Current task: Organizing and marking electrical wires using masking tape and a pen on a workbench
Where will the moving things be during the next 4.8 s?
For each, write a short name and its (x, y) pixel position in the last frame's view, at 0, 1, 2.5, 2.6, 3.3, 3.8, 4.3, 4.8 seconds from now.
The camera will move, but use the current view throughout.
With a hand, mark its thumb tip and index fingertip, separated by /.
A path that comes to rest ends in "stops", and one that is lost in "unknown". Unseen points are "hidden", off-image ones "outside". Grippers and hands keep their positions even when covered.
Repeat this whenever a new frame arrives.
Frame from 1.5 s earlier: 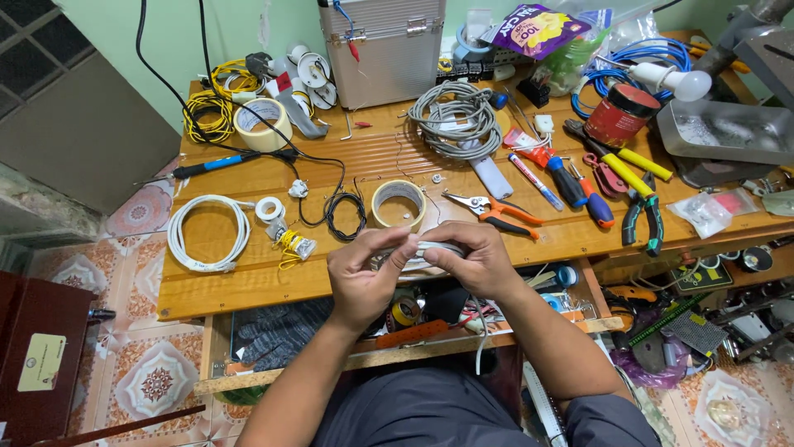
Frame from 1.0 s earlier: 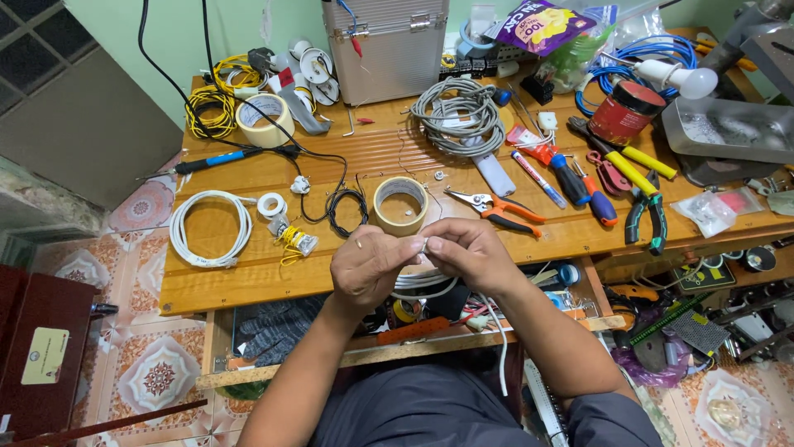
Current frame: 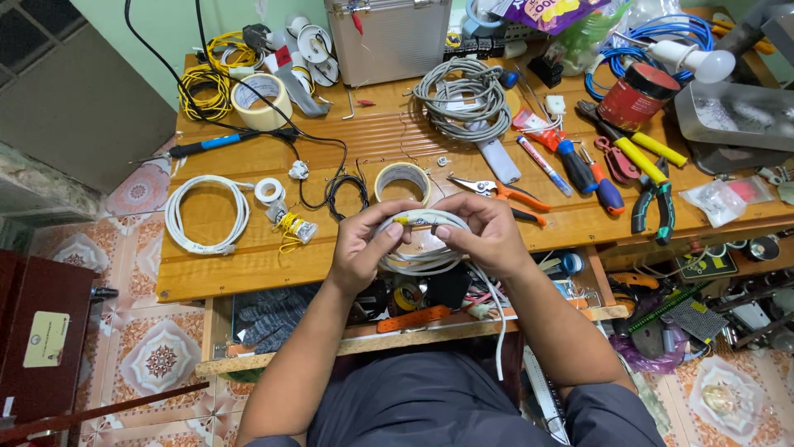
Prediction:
coiled grey-white cable: (422, 242) (420, 252) (397, 232) (378, 198) (386, 258) (378, 243) (401, 257) (400, 255)
left hand: (399, 222)/(418, 204) (415, 226)/(416, 244) (378, 196)/(399, 213) (326, 161)/(346, 179) (374, 222)/(402, 188) (362, 210)/(362, 153) (398, 222)/(411, 207) (398, 225)/(406, 199)
right hand: (437, 230)/(432, 208) (423, 253)/(416, 217) (405, 204)/(391, 192) (439, 158)/(415, 149) (425, 174)/(419, 170) (437, 179)/(431, 182) (452, 165)/(444, 152) (435, 181)/(435, 149)

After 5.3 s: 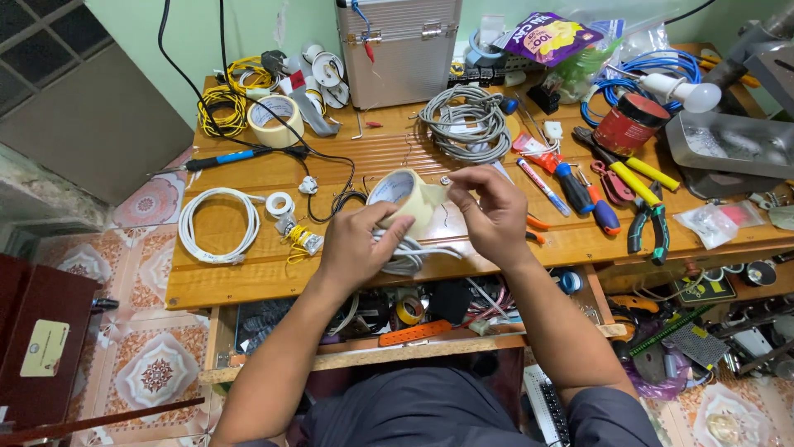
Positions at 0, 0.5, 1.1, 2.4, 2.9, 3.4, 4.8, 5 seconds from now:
coiled grey-white cable: (399, 252) (393, 249) (392, 248) (397, 237) (392, 239) (389, 236) (409, 224) (390, 208)
roll of masking tape: (401, 204) (404, 199) (391, 204) (417, 206) (410, 216) (426, 202) stops
strip of masking tape: (435, 195) (437, 201) (448, 196) hidden hidden hidden (458, 172) (476, 161)
left hand: (409, 222)/(404, 221) (407, 213)/(391, 215) (410, 217)/(413, 194) (415, 192)/(403, 197) (408, 193)/(406, 198) (404, 182)/(412, 182) (381, 160)/(398, 187) (348, 152)/(372, 179)
right hand: (448, 190)/(449, 175) (462, 188)/(461, 191) (486, 179)/(496, 170) (422, 194)/(421, 190) (419, 197)/(421, 198) (439, 224)/(439, 230) (456, 192)/(459, 148) (461, 188)/(478, 138)

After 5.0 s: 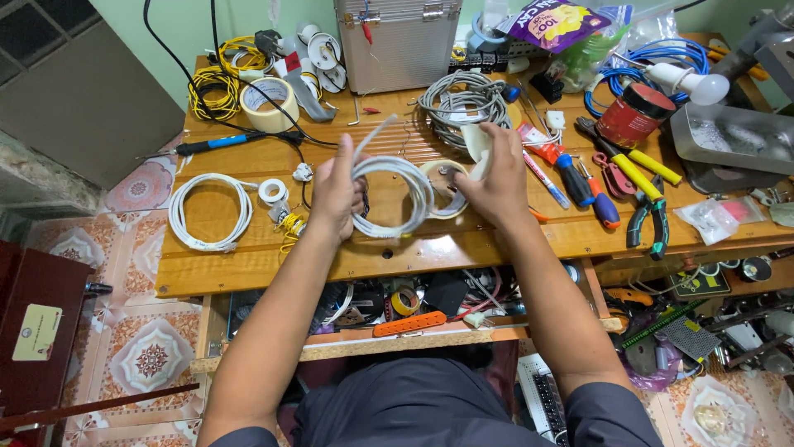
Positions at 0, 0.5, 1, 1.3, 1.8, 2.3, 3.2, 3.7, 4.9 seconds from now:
coiled grey-white cable: (388, 196) (401, 203) (413, 221) (413, 220) (424, 239) (413, 225) (420, 245) (421, 248) (412, 235)
strip of masking tape: (478, 149) (463, 161) (442, 194) (443, 196) (458, 192) (485, 176) (430, 219) (434, 214) (429, 190)
left hand: (345, 137)/(370, 166) (402, 182)/(393, 202) (410, 204)/(403, 213) (397, 186)/(401, 210) (427, 209)/(435, 199) (415, 199)/(425, 192) (410, 210)/(423, 227) (411, 209)/(421, 228) (420, 218)/(418, 214)
right hand: (461, 177)/(480, 125) (461, 176)/(468, 137) (431, 225)/(436, 168) (429, 225)/(440, 169) (440, 210)/(453, 164) (466, 185)/(484, 154) (432, 211)/(397, 188) (424, 228)/(375, 172) (447, 160)/(419, 119)

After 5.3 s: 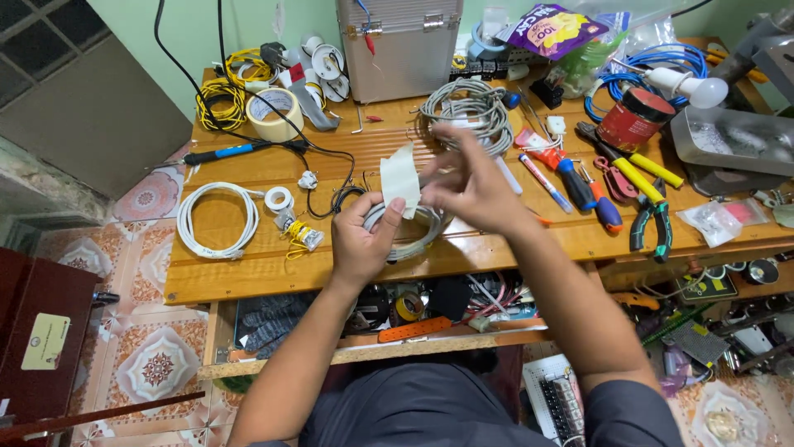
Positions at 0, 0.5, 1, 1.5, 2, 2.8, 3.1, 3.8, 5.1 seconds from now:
coiled grey-white cable: (403, 231) (402, 227) (401, 231) (408, 227) (410, 233) (413, 240) stops
strip of masking tape: (399, 181) (398, 184) (400, 182) (408, 202) (413, 204) (413, 227) (412, 230) (409, 221) (415, 207)
left hand: (399, 203)/(402, 207) (390, 201)/(395, 210) (388, 203)/(374, 191) (397, 210)/(400, 191) (409, 211)/(406, 187) (400, 221)/(405, 206) (400, 224)/(407, 206) (394, 209)/(405, 198) (408, 210)/(406, 204)
right hand: (419, 202)/(432, 124) (416, 211)/(421, 150) (404, 208)/(401, 196) (412, 210)/(411, 196) (413, 206)/(413, 196) (414, 212)/(407, 194) (415, 222)/(406, 187) (421, 208)/(405, 185) (415, 201)/(414, 203)

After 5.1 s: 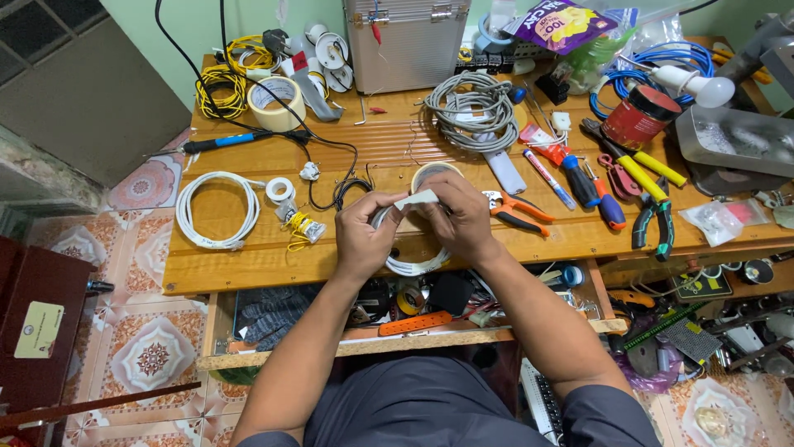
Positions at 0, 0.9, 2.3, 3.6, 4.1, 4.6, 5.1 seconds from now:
coiled grey-white cable: (413, 238) (411, 240) (410, 237) (426, 232) (421, 231) (433, 220) (416, 222)
left hand: (409, 203)/(408, 197) (402, 200)/(400, 219) (399, 207)/(404, 222) (408, 212)/(391, 245) (399, 205)/(410, 233) (406, 221)/(419, 199) (380, 200)/(401, 198)
right hand: (417, 194)/(416, 196) (409, 197)/(407, 201) (410, 220)/(420, 220) (423, 210)/(415, 198) (414, 212)/(409, 197) (429, 196)/(423, 182) (417, 197)/(412, 184)

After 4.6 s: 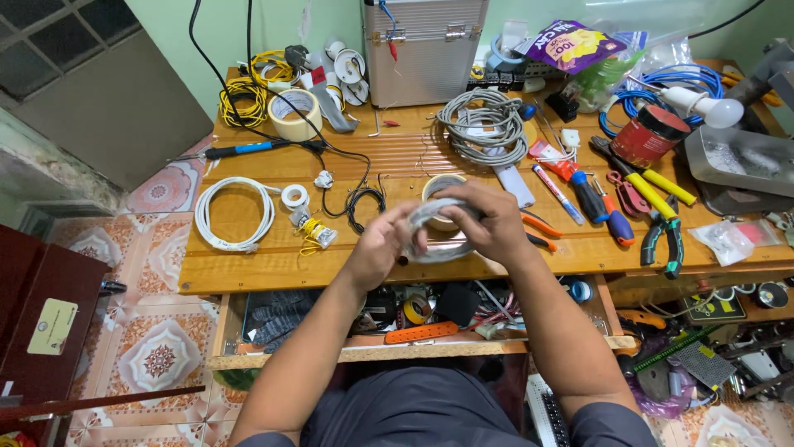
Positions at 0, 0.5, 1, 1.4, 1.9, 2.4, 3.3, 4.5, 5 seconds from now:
coiled grey-white cable: (440, 230) (424, 231) (435, 227) (440, 229) (431, 238) (433, 237) (407, 201) (419, 168) (413, 169)
left hand: (414, 230)/(427, 210) (389, 210)/(410, 208) (396, 207)/(423, 227) (399, 213)/(425, 226) (412, 217)/(405, 241) (407, 212)/(408, 244) (339, 196)/(382, 218) (402, 205)/(395, 187) (408, 208)/(389, 179)
right hand: (437, 206)/(432, 193) (425, 207)/(421, 194) (437, 196)/(431, 185) (439, 201)/(434, 190) (424, 215)/(420, 203) (425, 214)/(419, 200) (428, 202)/(436, 180) (438, 187)/(443, 171) (440, 188)/(442, 170)

